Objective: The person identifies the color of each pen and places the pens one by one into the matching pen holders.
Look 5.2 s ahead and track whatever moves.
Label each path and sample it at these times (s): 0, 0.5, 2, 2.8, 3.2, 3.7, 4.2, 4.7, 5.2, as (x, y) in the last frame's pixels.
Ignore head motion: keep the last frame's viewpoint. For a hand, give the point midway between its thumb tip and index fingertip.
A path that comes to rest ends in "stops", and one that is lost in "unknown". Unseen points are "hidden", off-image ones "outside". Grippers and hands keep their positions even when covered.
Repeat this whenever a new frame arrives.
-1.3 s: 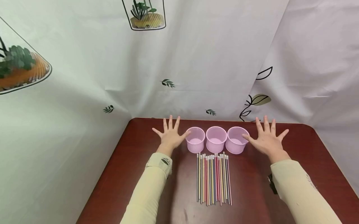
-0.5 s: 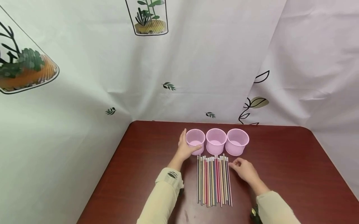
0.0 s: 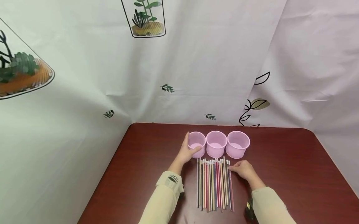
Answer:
red pencil with white eraser: (232, 185) (232, 186) (250, 134) (251, 135) (250, 136) stops
right hand: (230, 172) (230, 172) (260, 121) (262, 124) (264, 128) (263, 132) (262, 131) (239, 155) (218, 172)

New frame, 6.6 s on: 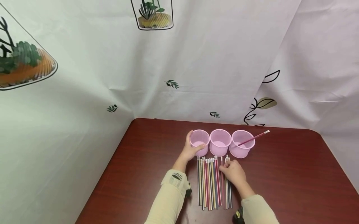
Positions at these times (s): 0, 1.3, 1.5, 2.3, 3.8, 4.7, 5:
red pencil with white eraser: (222, 182) (227, 179) (228, 177) (240, 150) (256, 133) (254, 139) (254, 139)
right hand: (222, 171) (229, 166) (230, 165) (244, 139) (266, 127) (262, 136) (260, 138)

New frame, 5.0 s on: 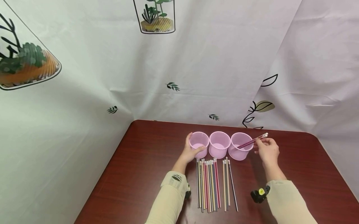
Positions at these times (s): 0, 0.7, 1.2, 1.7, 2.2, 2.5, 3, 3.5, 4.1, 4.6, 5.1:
red pencil with white eraser: (219, 183) (219, 183) (219, 183) (219, 183) (218, 183) (219, 182) (219, 183) (219, 183) (217, 181) (218, 174) (227, 163)
right hand: (258, 140) (259, 141) (262, 139) (230, 153) (217, 174) (217, 174) (217, 174) (217, 175) (216, 174) (216, 165) (225, 152)

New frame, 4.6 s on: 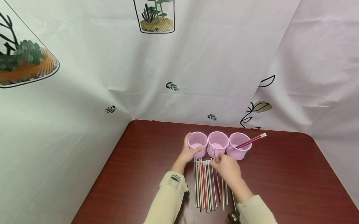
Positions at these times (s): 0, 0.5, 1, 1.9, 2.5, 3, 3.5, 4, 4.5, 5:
red pencil with white eraser: (217, 174) (226, 163) (239, 147) (257, 136) (255, 145) (253, 143) stops
right hand: (215, 165) (224, 152) (241, 138) (263, 132) (259, 144) (256, 144) (256, 143) (220, 166) (214, 175) (215, 175)

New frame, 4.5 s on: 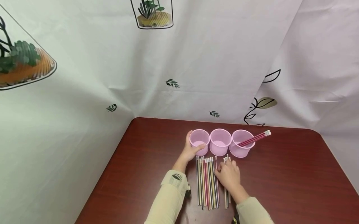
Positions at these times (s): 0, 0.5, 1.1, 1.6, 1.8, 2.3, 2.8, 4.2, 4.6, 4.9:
red pencil with white eraser: (218, 180) (219, 181) (221, 179) (223, 176) (223, 176) (233, 159) (243, 139) (263, 134) stops
right hand: (216, 174) (217, 174) (220, 171) (222, 169) (223, 168) (232, 152) (246, 132) (269, 131) stops

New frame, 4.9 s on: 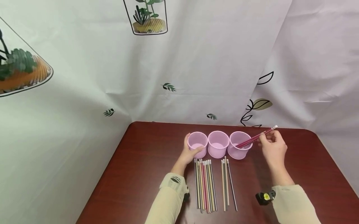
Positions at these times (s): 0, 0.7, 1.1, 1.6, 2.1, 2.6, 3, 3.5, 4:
right hand: (264, 134) (259, 139) (258, 141) (256, 141) (238, 150) (203, 179) (205, 178) stops

